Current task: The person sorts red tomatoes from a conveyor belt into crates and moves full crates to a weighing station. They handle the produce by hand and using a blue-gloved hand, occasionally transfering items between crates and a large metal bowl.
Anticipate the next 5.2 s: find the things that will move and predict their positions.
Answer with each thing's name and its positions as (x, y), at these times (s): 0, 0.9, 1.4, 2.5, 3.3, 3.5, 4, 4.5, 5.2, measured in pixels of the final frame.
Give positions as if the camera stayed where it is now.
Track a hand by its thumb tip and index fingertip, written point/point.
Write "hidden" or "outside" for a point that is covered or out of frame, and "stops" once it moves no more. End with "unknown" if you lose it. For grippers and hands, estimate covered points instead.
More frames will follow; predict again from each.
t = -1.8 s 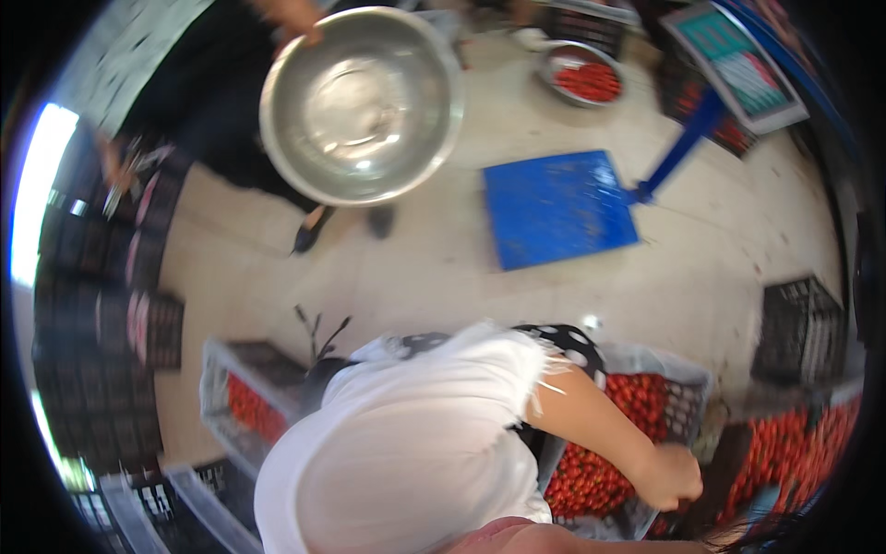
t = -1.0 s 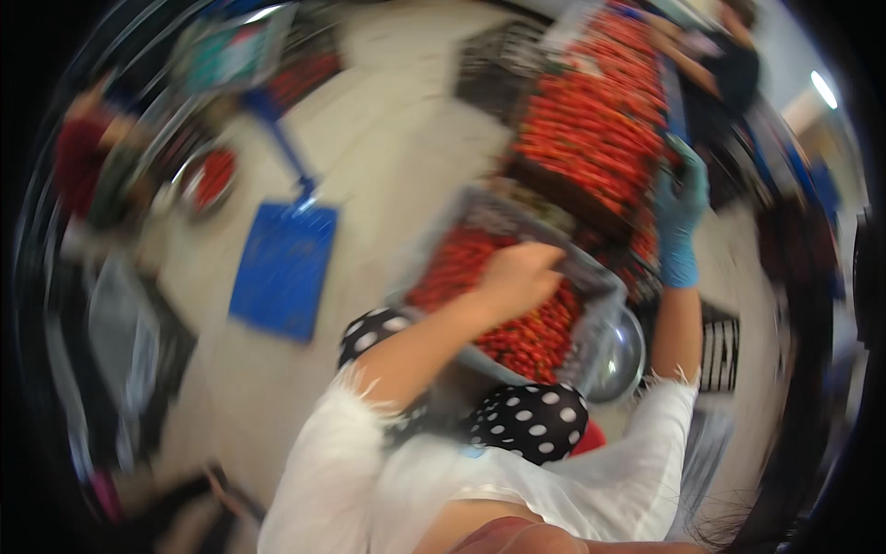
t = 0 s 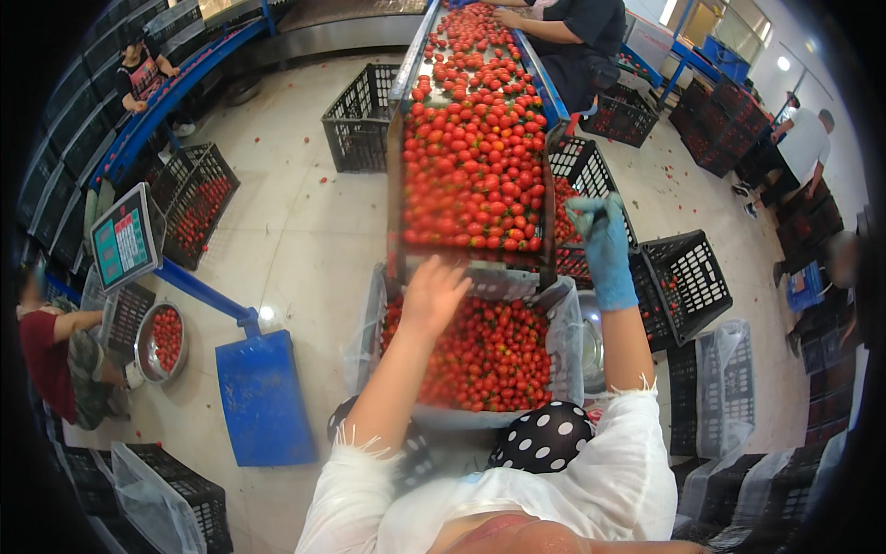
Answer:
dark hinged chute flap: (472, 256) (469, 286) (471, 291) (464, 293) (466, 285) (472, 294) stops
left hand: (438, 259)/(441, 252) (423, 276)/(445, 278) (417, 274)/(441, 283) (419, 276)/(439, 290) (418, 277)/(443, 285) (421, 277)/(447, 281) (425, 277)/(448, 283) (429, 279)/(445, 285) (442, 289)/(452, 290)
right hand: (608, 195)/(577, 196) (449, 264)/(455, 225) (426, 209)/(437, 174) (470, 227)/(483, 192) (405, 229)/(408, 202) (437, 230)/(440, 214) (483, 232)/(493, 204) (447, 257)/(448, 235) (480, 266)/(492, 233)

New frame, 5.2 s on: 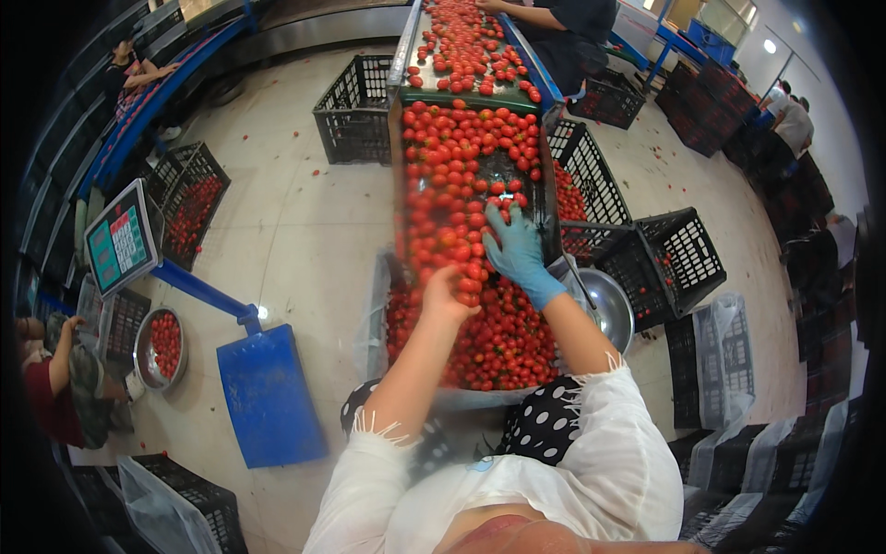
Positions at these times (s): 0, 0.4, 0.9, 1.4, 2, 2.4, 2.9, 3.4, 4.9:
dark hinged chute flap: (476, 273) (480, 267) (472, 274) (480, 268) (476, 275) (473, 277) (472, 265) (482, 258) (483, 253)
left hand: (452, 263)/(460, 264) (465, 270)/(468, 270) (460, 275)/(462, 275) (464, 272)/(463, 270) (469, 276)/(466, 274) (462, 274)/(455, 273) (459, 269)/(458, 265) (453, 262)/(452, 260) (442, 259)/(445, 255)
right hand: (487, 238)/(497, 205) (482, 204)/(495, 184) (486, 125)/(503, 103) (475, 204)/(473, 177) (418, 160)/(426, 131) (471, 283)/(455, 254) (483, 239)/(490, 205) (519, 348)/(518, 330) (503, 371)/(489, 351)

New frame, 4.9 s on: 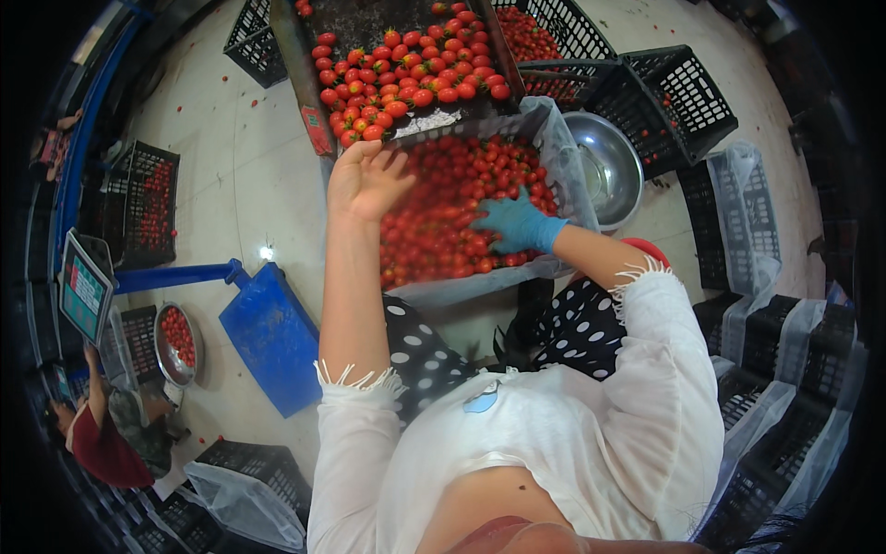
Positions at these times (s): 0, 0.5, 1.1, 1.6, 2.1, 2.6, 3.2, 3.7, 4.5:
dark hinged chute flap: (426, 119) (424, 118) (422, 116) (421, 122) (422, 120) (430, 142) (430, 135) (441, 144) (429, 132)
left hand: (376, 141)/(383, 136) (378, 139)/(385, 133) (373, 137)/(382, 131) (376, 142)/(384, 137) (384, 135)/(391, 129) (408, 152)/(406, 167) (415, 150)/(417, 159) (430, 158)/(433, 163) (422, 160)/(429, 166)
right hand: (498, 247)/(476, 228) (536, 211)/(524, 185) (457, 238)/(451, 231) (582, 204)/(574, 181) (623, 345)/(617, 343) (647, 96)/(653, 64) (397, 28)/outside (389, 7)/outside (391, 141)/(385, 132)

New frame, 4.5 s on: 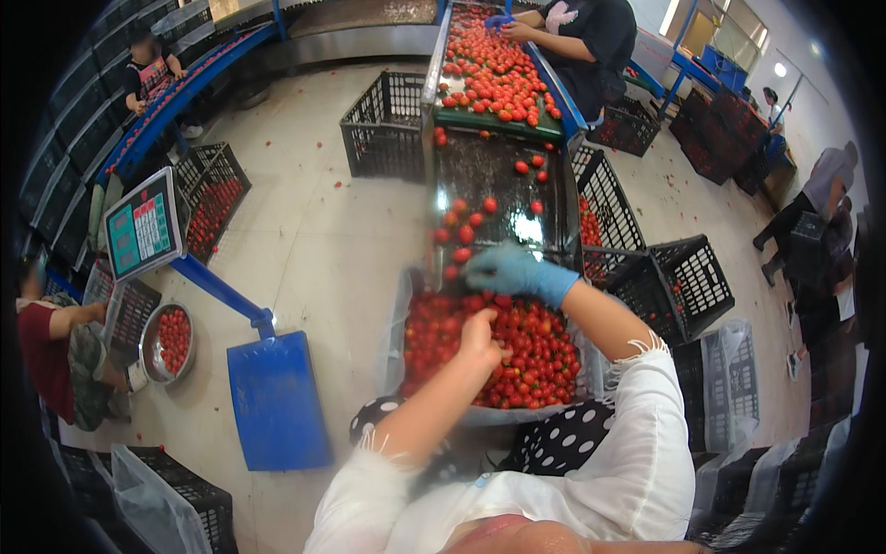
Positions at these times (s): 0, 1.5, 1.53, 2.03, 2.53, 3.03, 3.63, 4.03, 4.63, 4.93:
dark hinged chute flap: (498, 284) (499, 257) (498, 255) (503, 239) stops
left hand: (493, 305)/(490, 310) (437, 264)/(445, 252) (435, 263)/(444, 250) (441, 244)/(448, 224) (453, 245)/(469, 229) (433, 249)/(448, 232) (424, 251)/(440, 233) (420, 254)/(435, 235) (416, 257)/(429, 237) (413, 257)/(428, 239)
right hand: (476, 281)/(470, 271) (512, 358)/(511, 350) (499, 358)/(497, 350) (459, 360)/(459, 354) (532, 345)/(527, 332) (510, 348)/(506, 329) (525, 365)/(523, 345) (409, 341)/(423, 307) (518, 398)/(501, 385) (559, 353)/(549, 337)

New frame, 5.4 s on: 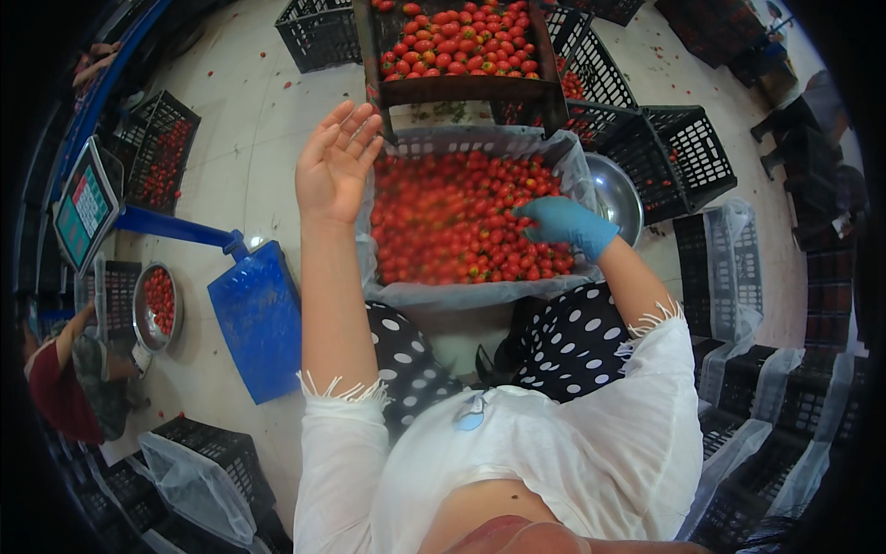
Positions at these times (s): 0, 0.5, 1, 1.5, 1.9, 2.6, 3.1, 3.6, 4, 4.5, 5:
handful of red tomatoes: hidden hidden hidden hidden hidden (500, 205) (692, 157) hidden hidden hidden hidden
left hand: (332, 126)/(349, 105) (328, 132)/(342, 111) (307, 145)/(321, 122) (296, 154)/(308, 130) (303, 148)/(317, 124) (313, 141)/(329, 119) (353, 125)/(369, 108) (367, 128)/(381, 110) (358, 129)/(371, 109) (350, 131)/(364, 112) (341, 132)/(358, 113)
right hand: (529, 231)/(517, 212) (486, 244)/(483, 236) (494, 245)/(487, 237) (438, 221)/(438, 214) (427, 214)/(428, 207) (513, 180)/(493, 185) (692, 173)/(663, 182) (546, 188)/(541, 184) (525, 180)/(525, 174) (470, 278)/(478, 264) (489, 212)/(474, 208)

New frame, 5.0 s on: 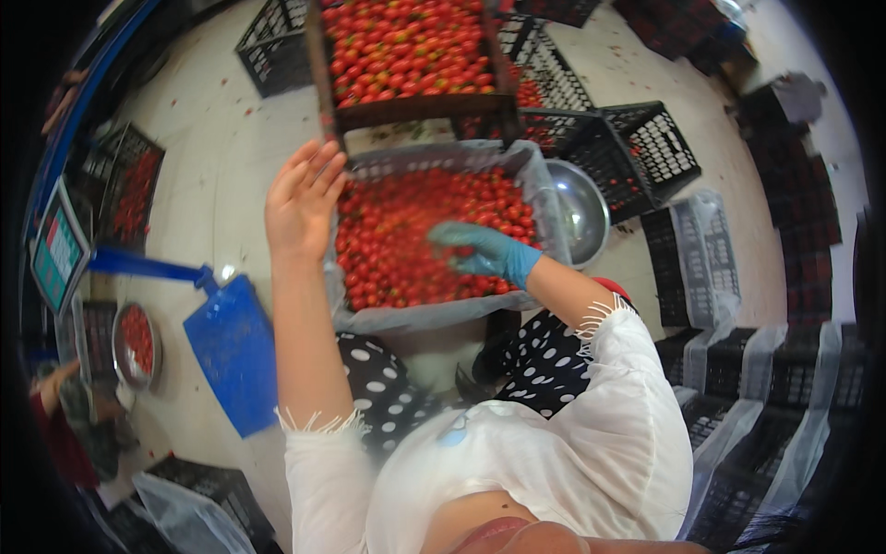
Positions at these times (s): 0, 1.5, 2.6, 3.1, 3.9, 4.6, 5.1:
left hand: (301, 163)/(317, 142) (388, 161)/(398, 158) (460, 206)/(446, 151) (458, 212)/(446, 159) (467, 230)/(467, 188) (452, 223)/(447, 191) (409, 180)/(396, 157)
right hand: (453, 232)/(438, 228) (426, 89)/(435, 68) (434, 39)/(445, 18) (353, 25)/outside (414, 98)/(397, 85) (468, 71)/(464, 70) (470, 91)/(467, 89)

